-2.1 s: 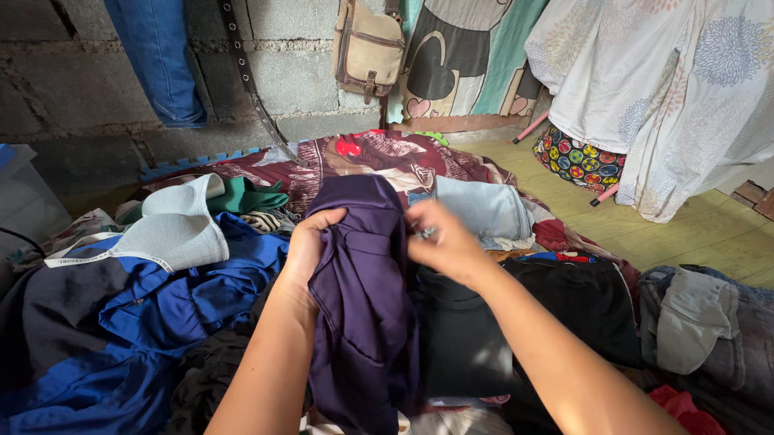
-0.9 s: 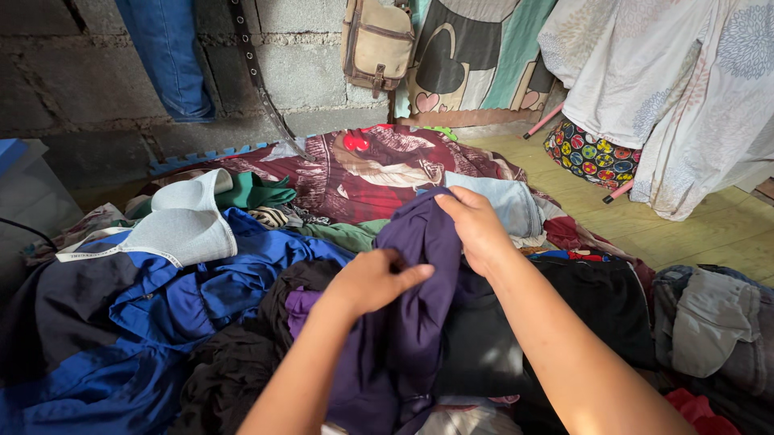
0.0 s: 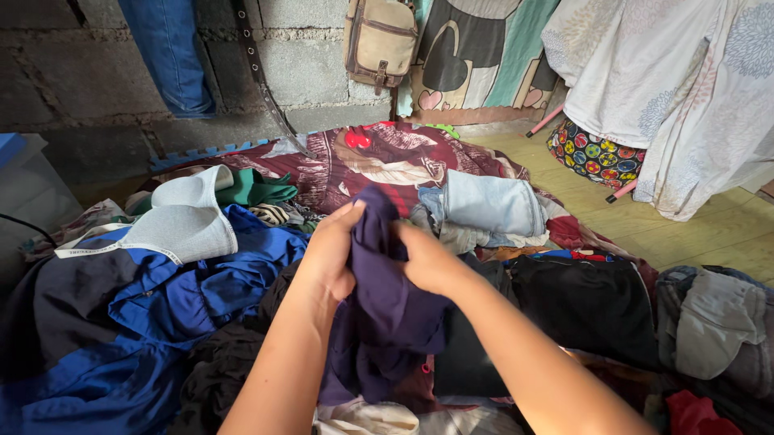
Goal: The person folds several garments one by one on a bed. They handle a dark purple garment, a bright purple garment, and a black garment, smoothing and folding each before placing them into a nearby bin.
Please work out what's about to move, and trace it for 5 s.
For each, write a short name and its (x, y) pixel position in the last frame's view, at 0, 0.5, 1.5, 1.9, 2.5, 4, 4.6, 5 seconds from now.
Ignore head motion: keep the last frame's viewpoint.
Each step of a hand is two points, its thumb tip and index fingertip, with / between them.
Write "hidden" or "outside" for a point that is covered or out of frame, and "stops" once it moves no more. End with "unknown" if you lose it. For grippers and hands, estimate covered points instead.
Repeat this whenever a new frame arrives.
dark purple garment: (381, 296) (372, 296) (417, 290) (401, 283) (384, 308) (388, 312) (357, 303) (356, 285)
left hand: (363, 202)/(380, 200) (292, 219)/(306, 221) (398, 263)/(395, 265) (339, 209)/(346, 213) (345, 199)/(354, 202) (375, 197)/(382, 240) (232, 181)/(233, 212) (227, 181)/(242, 212)
right hand: (391, 261)/(382, 232) (443, 229)/(449, 235) (466, 169)/(457, 175) (466, 193)/(470, 187) (398, 226)/(397, 224) (406, 218)/(394, 224) (413, 296)/(417, 257) (431, 213)/(446, 172)

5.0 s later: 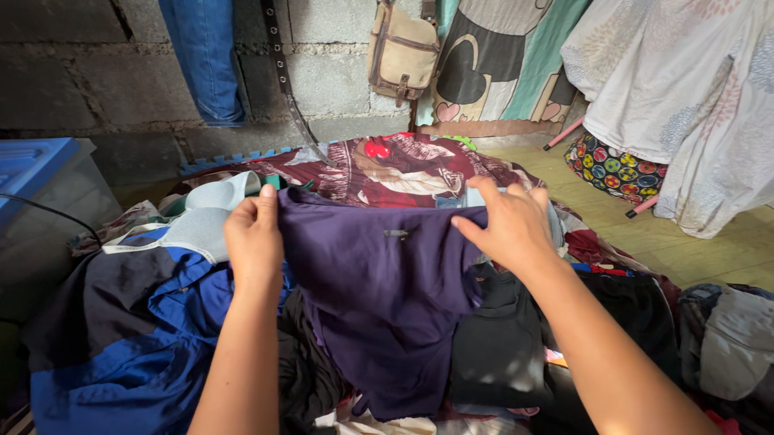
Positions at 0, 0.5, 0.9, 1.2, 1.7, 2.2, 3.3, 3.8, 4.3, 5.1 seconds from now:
dark purple garment: (381, 290) (418, 302) (475, 277) (482, 269) (429, 310) (424, 289) (365, 255) (369, 238) (371, 148) (348, 326)
left hand: (267, 185)/(279, 214) (421, 257)/(396, 218) (445, 350)/(427, 311) (436, 333)/(430, 325) (413, 251)/(409, 251) (408, 243)/(397, 230) (243, 222)/(216, 209) (244, 202)/(202, 185) unknown
right hand: (458, 224)/(474, 185) (453, 202)/(446, 215) (578, 151)/(566, 152) (589, 153)/(577, 154) (461, 247)/(463, 210) (483, 188)/(474, 196) (547, 205)/(537, 197) (592, 190)/(580, 182) (714, 143)/(703, 134) (581, 352)/(588, 347)

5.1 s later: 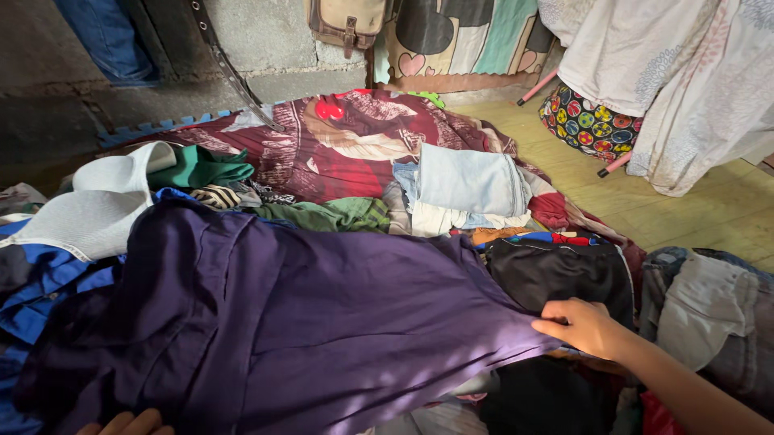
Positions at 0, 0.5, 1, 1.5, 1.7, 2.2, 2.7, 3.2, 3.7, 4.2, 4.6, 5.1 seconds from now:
dark purple garment: (290, 320) (292, 322) (291, 317) (301, 309) (311, 303) (291, 305) (299, 323) (300, 327) (302, 326) (317, 321) (297, 331) (299, 323)
left hand: (152, 428)/(177, 389) (118, 429)/(147, 387) (151, 333)/(139, 319) (162, 314)/(140, 298) (166, 306)/(149, 279) (211, 338)/(202, 295) (281, 247)/(275, 217) (284, 254)/(279, 225) (309, 264)/(310, 241) (247, 274)/(235, 253) (202, 292)/(178, 314) (206, 259)/(166, 230)
right hand: (540, 330)/(547, 324) (554, 341)/(544, 327) (536, 278)/(538, 288) (521, 291)/(536, 288) (518, 285)/(527, 270) (469, 306)/(463, 280) (380, 258)/(379, 241) (356, 261)/(351, 245) (385, 256)/(383, 242) (469, 243)/(466, 230) (508, 298)/(494, 280) (497, 311)/(496, 295)

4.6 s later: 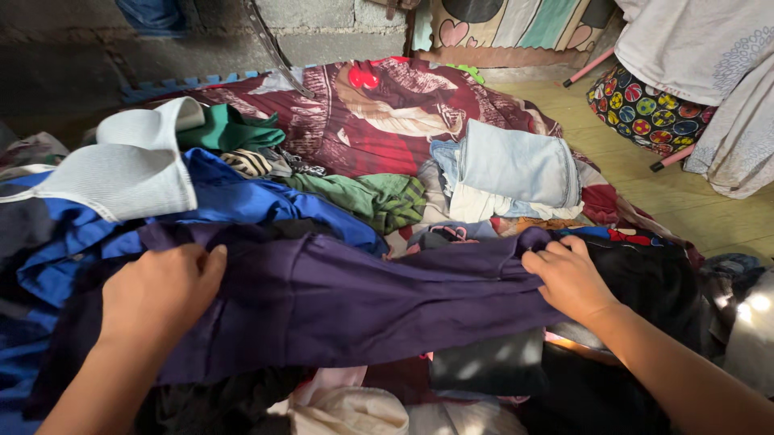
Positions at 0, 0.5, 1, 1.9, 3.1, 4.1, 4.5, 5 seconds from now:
dark purple garment: (321, 302) (322, 294) (326, 312) (326, 299) (337, 308) (338, 310) (376, 308) (412, 293)
left hand: (227, 254)/(202, 273) (231, 220)/(191, 186) (120, 334)/(118, 309) (86, 231)/(90, 229) (168, 276)/(181, 246) (186, 354)/(140, 344) (279, 344)/(270, 309) (290, 329)/(296, 306)
right hand: (541, 288)/(528, 268) (527, 301)/(528, 283) (557, 304)/(534, 275) (350, 324)/(350, 308) (317, 327)/(308, 307) (255, 388)/(243, 320) (253, 355)/(266, 298) (393, 274)/(363, 266)

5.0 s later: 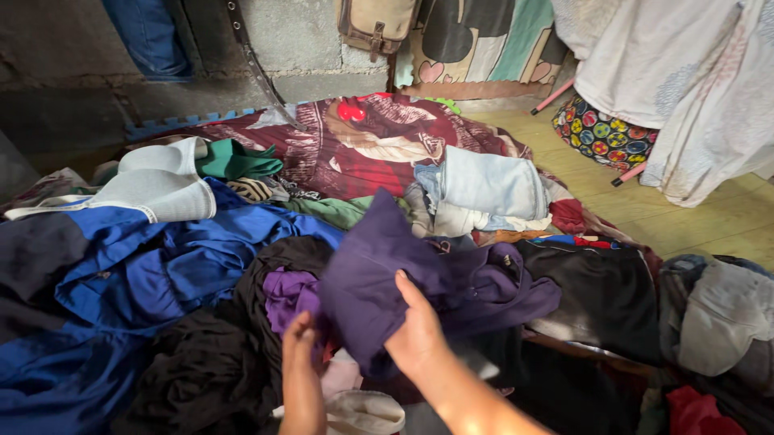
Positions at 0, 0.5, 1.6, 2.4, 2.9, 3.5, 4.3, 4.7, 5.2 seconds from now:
dark purple garment: (417, 288) (372, 305) (449, 300) (485, 286) (536, 285) (519, 304) (506, 292) (498, 307) (519, 413)
bright purple garment: (290, 297) (290, 297) (290, 297) (290, 297) (290, 297) (290, 297) (290, 297) (290, 297) (288, 324)
left hand: (308, 330)/(311, 311) (270, 338)/(322, 325) (389, 287)/(385, 271) (458, 307)/(446, 282) (545, 380)/(561, 358) (486, 333)/(477, 305) (474, 323)/(465, 298) (438, 322)/(429, 288) (312, 319)/(306, 287)
right hand: (400, 271)/(373, 267) (368, 309)/(324, 300) (460, 288)/(441, 291) (504, 278)/(495, 284) (582, 258)/(524, 254) (513, 295)/(492, 299) (474, 301)/(473, 273) (462, 290)/(462, 265) (376, 265)/(379, 255)

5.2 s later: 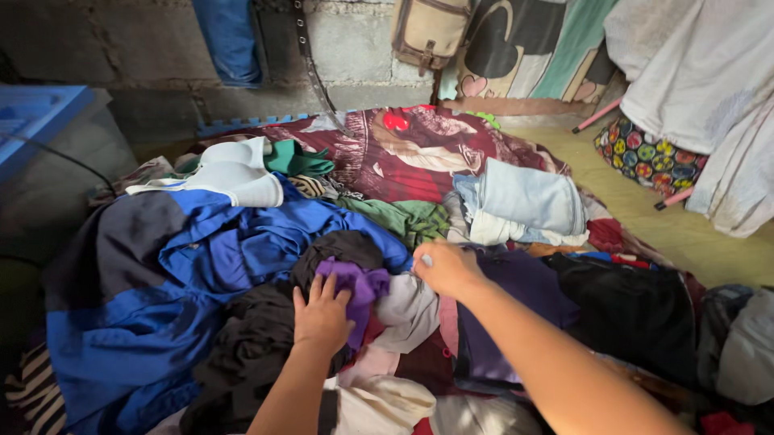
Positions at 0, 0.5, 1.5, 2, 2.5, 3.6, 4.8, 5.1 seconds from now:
bright purple garment: (354, 290) (345, 249) (526, 291) (496, 271) (447, 218) (394, 308) (395, 327) (399, 337)
crumpled black garment: (252, 350) (233, 324) (256, 338) (232, 346) stops
left hand: (352, 311)/(349, 281) (325, 196)/(336, 201) (336, 351)/(328, 331) (476, 339)/(456, 314) (342, 194)/(352, 196) (380, 213)/(392, 214) (379, 227)/(394, 229) (409, 288)/(411, 264)
right hand: (415, 268)/(418, 260) (392, 248)/(397, 252) (733, 125)/(724, 135) (602, 130)/(583, 129) (597, 137)/(584, 125) (425, 217)/(415, 204) (423, 266)/(425, 244) (416, 260)/(406, 246)

